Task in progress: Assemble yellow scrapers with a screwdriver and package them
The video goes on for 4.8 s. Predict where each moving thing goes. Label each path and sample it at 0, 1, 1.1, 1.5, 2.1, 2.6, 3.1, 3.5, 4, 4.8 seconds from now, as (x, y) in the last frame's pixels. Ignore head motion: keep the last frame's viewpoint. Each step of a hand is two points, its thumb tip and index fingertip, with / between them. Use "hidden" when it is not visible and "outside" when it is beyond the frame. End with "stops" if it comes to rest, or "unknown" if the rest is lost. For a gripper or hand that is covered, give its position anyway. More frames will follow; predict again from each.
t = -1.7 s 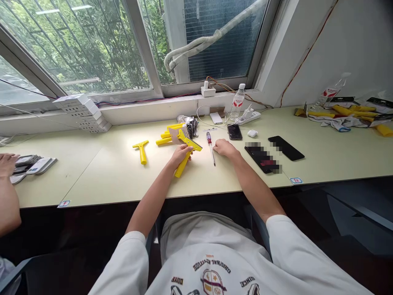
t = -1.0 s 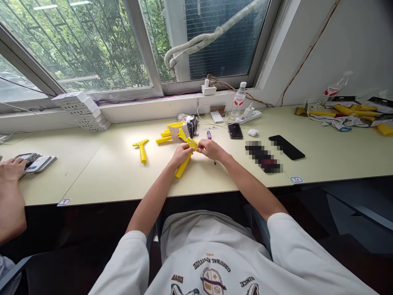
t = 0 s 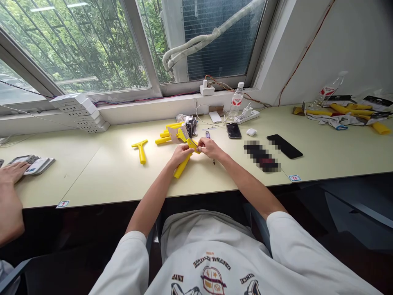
left hand: (195, 150)/(194, 151) (193, 154)/(193, 148) (192, 154)/(193, 148) (192, 153)/(198, 146) (191, 153)/(201, 149) (190, 153)/(200, 150) (187, 152)/(196, 147) (189, 152)/(199, 148) stops
right hand: (197, 150)/(200, 147) (196, 148)/(198, 144) (196, 146)/(198, 144) (197, 141)/(201, 145) (217, 131)/(214, 127) (209, 134)/(209, 129) (213, 145)/(211, 139) (214, 155)/(211, 148) (216, 137)/(223, 130) (215, 144)/(209, 141)

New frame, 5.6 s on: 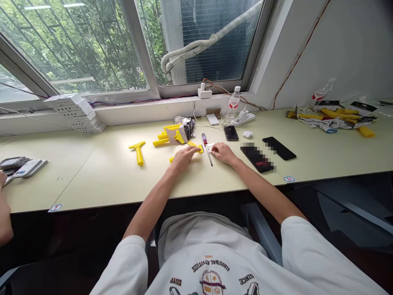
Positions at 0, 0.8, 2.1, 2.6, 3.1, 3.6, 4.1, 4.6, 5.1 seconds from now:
left hand: (192, 154)/(201, 150) (193, 151)/(192, 144) (196, 155)/(194, 150) stops
right hand: (212, 152)/(212, 152) (197, 141)/(196, 143) (197, 147)/(198, 148) (197, 147)/(198, 149) (196, 147)/(199, 149) (196, 147)/(198, 149) (195, 145)/(200, 147) (204, 144)/(208, 141) (204, 137)/(208, 134)

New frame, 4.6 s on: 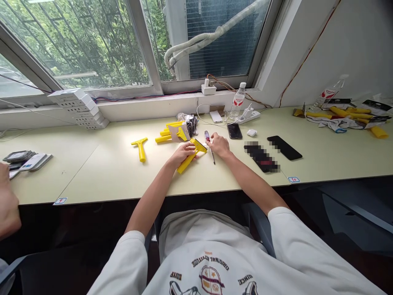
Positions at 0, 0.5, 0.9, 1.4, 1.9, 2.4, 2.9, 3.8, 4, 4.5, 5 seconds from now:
yellow scraper: (191, 157) (191, 156) (191, 156) (191, 156) (191, 156) (191, 156) (191, 156) (192, 169) stops
screwdriver with purple and red handle: (209, 143) (211, 139) (224, 130) (227, 129) (227, 130) (222, 131) (215, 129) (217, 146) (217, 147) (220, 148) (216, 147)
left hand: (197, 152)/(195, 147) (197, 153)/(196, 146) (197, 153)/(195, 146) (197, 152)/(196, 146) (197, 152)/(196, 147) (197, 153)/(196, 148) (197, 153)/(197, 148) (197, 163)/(195, 158) stops
right hand: (207, 142)/(211, 138) (207, 135)/(211, 131) (224, 123)/(223, 125) (226, 124)/(232, 124) (222, 126)/(230, 126) (217, 130)/(224, 121) (210, 131)/(221, 114) (224, 148)/(227, 136) (227, 149)/(228, 140) (230, 149)/(229, 142) (222, 148)/(224, 138)

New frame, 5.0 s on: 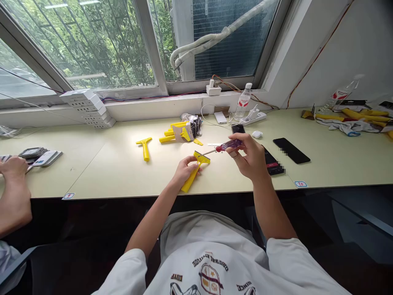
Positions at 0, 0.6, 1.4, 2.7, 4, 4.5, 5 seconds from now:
screwdriver with purple and red handle: (220, 148) (225, 149) (226, 148) (229, 150) stops
right hand: (226, 150)/(228, 140) (234, 153)/(231, 145) (231, 146)/(233, 138) (234, 148)/(240, 146) (239, 156)/(233, 153) (236, 153)/(232, 141) (230, 151)/(235, 146)

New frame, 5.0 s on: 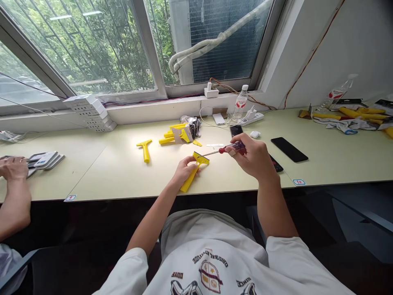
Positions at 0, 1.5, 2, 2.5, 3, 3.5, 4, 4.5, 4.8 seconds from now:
screwdriver with purple and red handle: (223, 150) (217, 145) (216, 146) (215, 146) stops
right hand: (227, 149)/(231, 145) (225, 145)/(224, 130) (221, 147)/(231, 137) (222, 147)/(229, 136) (219, 149)/(228, 136) (217, 151)/(226, 139) stops

